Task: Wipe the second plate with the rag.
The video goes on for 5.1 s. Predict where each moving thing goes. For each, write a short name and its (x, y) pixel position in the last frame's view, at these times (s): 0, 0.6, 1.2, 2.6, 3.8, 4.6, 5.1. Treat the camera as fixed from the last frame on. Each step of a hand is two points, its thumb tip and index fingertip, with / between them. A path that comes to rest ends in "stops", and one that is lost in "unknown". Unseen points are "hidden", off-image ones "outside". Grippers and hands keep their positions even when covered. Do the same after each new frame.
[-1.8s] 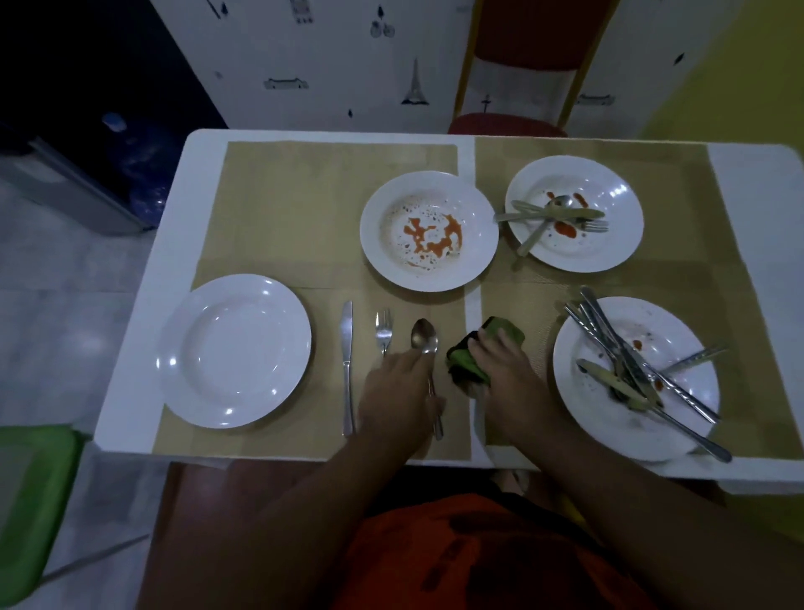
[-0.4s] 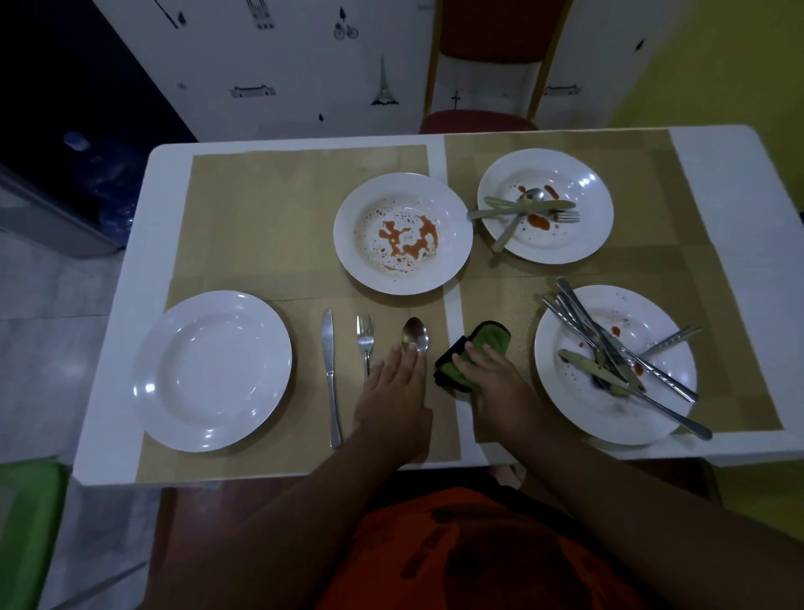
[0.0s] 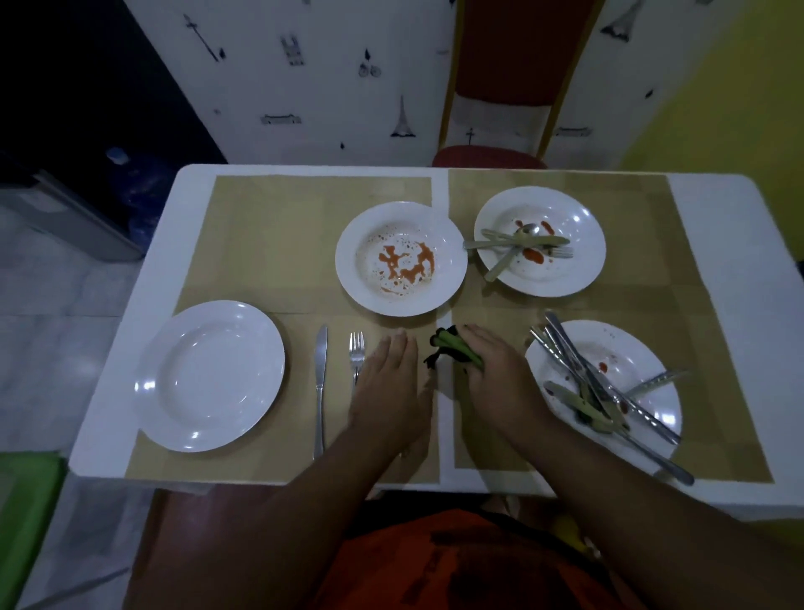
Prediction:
green and black rag: (452, 346) (414, 277) (375, 268) (350, 305) (343, 325) (384, 240) (341, 282)
white deep plate: (401, 258) (399, 254) (389, 247) (387, 287) (387, 295) (415, 311) (412, 298)
steel spoon: (395, 381) (388, 412) stops
left hand: (435, 378)/(411, 328) (353, 277)/(338, 270) (338, 281)/(349, 271) (305, 297)/(327, 292) (310, 323)/(329, 315) (329, 333)/(346, 320) (329, 323)/(344, 309)
right hand: (472, 363)/(461, 320) (429, 294)/(420, 253) (375, 287)/(358, 256) (356, 342)/(337, 303) (353, 360)/(330, 317) (391, 283)/(372, 227) (361, 312)/(331, 270)

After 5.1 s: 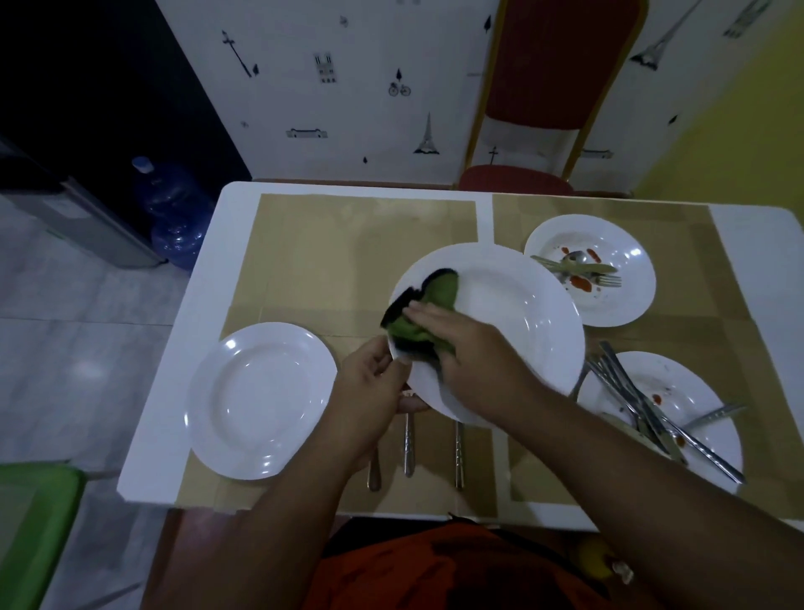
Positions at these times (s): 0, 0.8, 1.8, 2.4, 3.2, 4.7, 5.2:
green and black rag: (418, 316) (430, 366) (409, 374) (425, 372) (418, 349) (434, 385) (429, 378)
white deep plate: (487, 333) (471, 333) (457, 342) (459, 355) (469, 345) (452, 333) (455, 315)
left hand: (406, 357)/(421, 342) (394, 362)/(408, 346) (373, 334)/(397, 334) (371, 335)/(411, 338) (378, 328)/(419, 325) (371, 320)/(394, 314) (374, 310)/(402, 305)
right hand: (437, 346)/(409, 304) (471, 399)/(420, 378) (411, 429)/(394, 366) (430, 406)/(411, 374) (429, 360)/(413, 322) (451, 382)/(429, 356) (446, 380)/(421, 357)

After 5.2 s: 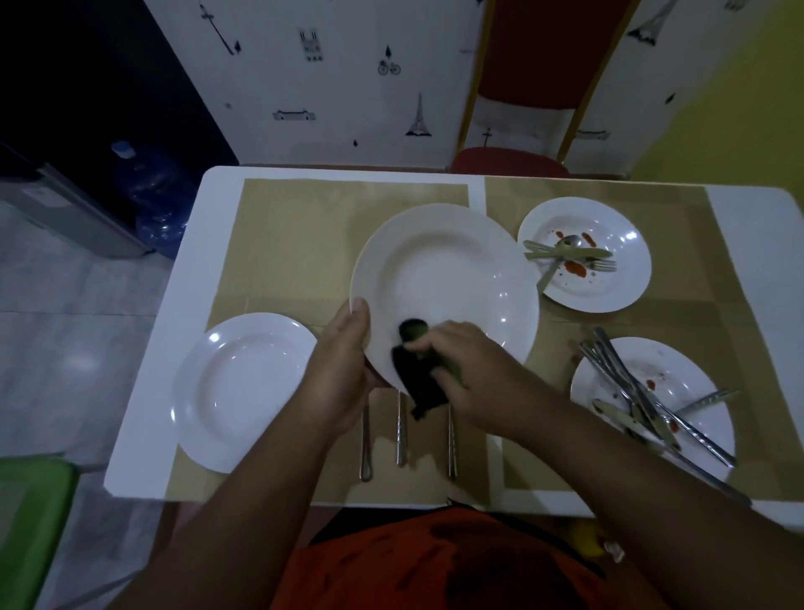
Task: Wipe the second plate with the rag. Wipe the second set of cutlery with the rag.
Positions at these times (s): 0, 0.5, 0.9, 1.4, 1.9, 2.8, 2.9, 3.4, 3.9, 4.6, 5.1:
green and black rag: (418, 369) (413, 362) (419, 310) (474, 333) (461, 353) (327, 257) (324, 257) (309, 252) (336, 243) (643, 407) (714, 446)
white deep plate: (445, 303) (443, 298) (478, 315) (456, 352) (418, 316) (305, 237) stops
left hand: (361, 300)/(390, 293) (355, 297)/(384, 290) (395, 313)/(421, 305) (385, 345)/(401, 335) (349, 325)/(365, 322) (242, 252)/(255, 245) (240, 250)/(249, 244) (267, 270)/(247, 248) (318, 256)/(302, 226) (616, 419)/(599, 365) (645, 433)/(640, 394)
right hand: (436, 370)/(411, 347) (433, 366)/(405, 347) (432, 314)/(414, 285) (486, 330)/(467, 308) (476, 356)/(450, 334) (343, 258)/(319, 246) (340, 260)/(316, 245) (316, 265)/(309, 251) (346, 252)/(333, 223) (659, 422)/(644, 382) (730, 461)/(717, 417)

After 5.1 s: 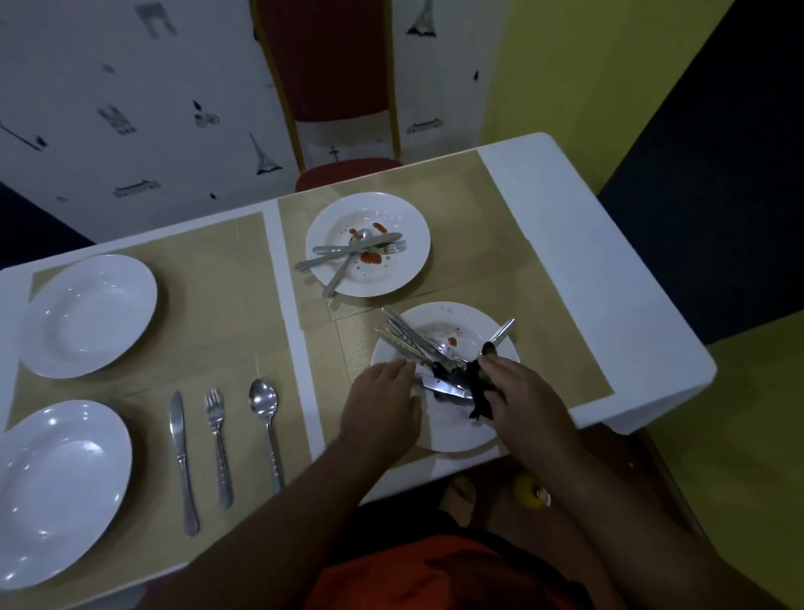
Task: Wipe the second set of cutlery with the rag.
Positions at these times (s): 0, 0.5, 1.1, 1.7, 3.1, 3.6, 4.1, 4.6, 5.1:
green and black rag: (479, 382) (485, 401) (460, 376) (423, 357) (456, 351) (434, 340) (421, 360) (347, 364) (294, 381)
steel table knife: (418, 338) (418, 338) (433, 348) (408, 350) (376, 402) (362, 393) (355, 393) (289, 377) (246, 399)
left hand: (418, 392)/(416, 357) (431, 398)/(433, 393) (424, 342)/(423, 328) (402, 359)/(402, 373) (367, 416)/(386, 416) (359, 395)/(373, 398) (360, 395)/(363, 410) (314, 366)/(315, 365) (264, 392)/(270, 373)
right hand: (492, 391)/(477, 355) (497, 413)/(483, 374) (472, 381)/(462, 344) (439, 374)/(422, 332) (477, 353)/(459, 323) (455, 343)/(438, 312) (434, 360)/(421, 324) (366, 359)/(343, 330) (309, 370)/(283, 348)

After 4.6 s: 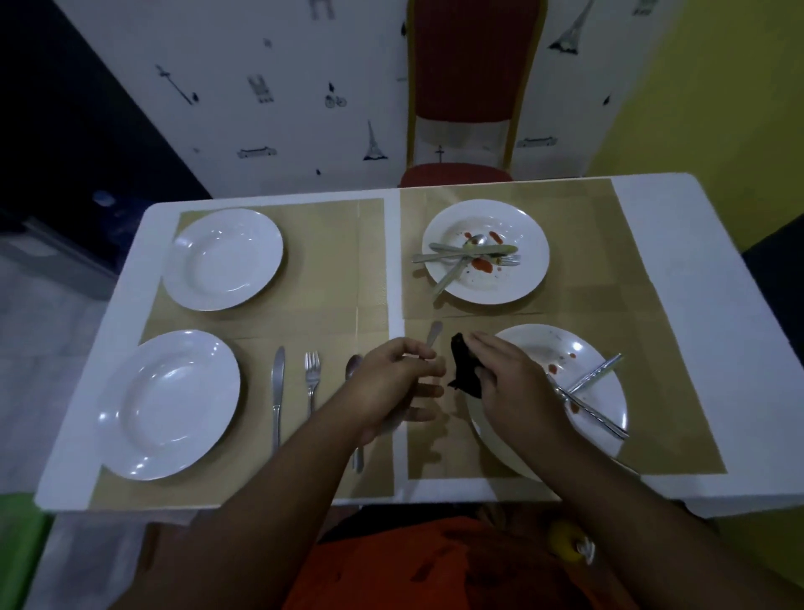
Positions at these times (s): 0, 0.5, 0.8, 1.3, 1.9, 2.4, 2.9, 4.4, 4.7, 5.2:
green and black rag: (464, 366) (407, 368) (354, 332) (332, 286) (320, 287) (319, 287) (319, 293) (589, 412) (570, 395) (555, 391)
steel table knife: (418, 365) (372, 375) (333, 337) (320, 282) (310, 270) (300, 269) (298, 272) (293, 278) stops
steel fork: hidden hidden hidden hidden hidden hidden hidden (521, 383) (502, 386) (515, 403)
left hand: (437, 360)/(434, 359) (377, 371)/(385, 355) (327, 325)/(330, 322) (310, 274)/(307, 266) (306, 305)/(308, 277) (298, 303)/(298, 275) (300, 308)/(301, 280) (507, 374)/(505, 357) (493, 387)/(499, 382) (501, 412)/(517, 410)
right hand: (484, 366)/(466, 332) (423, 362)/(403, 334) (369, 329)/(350, 307) (343, 285)/(330, 266) (325, 301)/(317, 270) (327, 301)/(316, 274) (332, 304)/(318, 277) (604, 431)/(602, 386) (581, 410)/(580, 365) (579, 403)/(566, 364)

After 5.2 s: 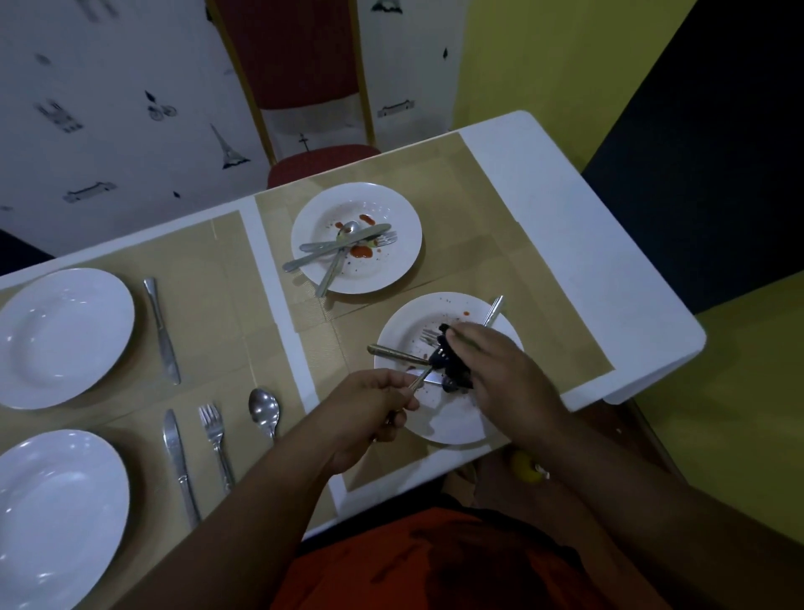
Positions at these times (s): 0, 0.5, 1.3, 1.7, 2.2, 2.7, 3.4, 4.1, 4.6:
green and black rag: (451, 357) (465, 330) (452, 336) (423, 348) (416, 338) (349, 362) (219, 328) (207, 328) (217, 323)
steel fork: (416, 384) (407, 380) (404, 376) (400, 372) (368, 357) (308, 386) (201, 328) (190, 320) (168, 305)
left hand: (405, 397)/(421, 390) (404, 395)/(408, 379) (388, 388)/(403, 387) (398, 367)/(409, 374) (356, 330)/(374, 337) (303, 357)/(303, 363) (198, 315)/(195, 316) (203, 341)/(188, 306) (198, 342)/(182, 308)
right hand: (474, 361)/(453, 328) (484, 342)/(472, 300) (472, 334)/(447, 305) (443, 375)/(417, 344) (438, 339)/(411, 312) (369, 356)/(336, 335) (234, 319)/(208, 305) (221, 343)/(204, 311) (237, 335)/(215, 308)

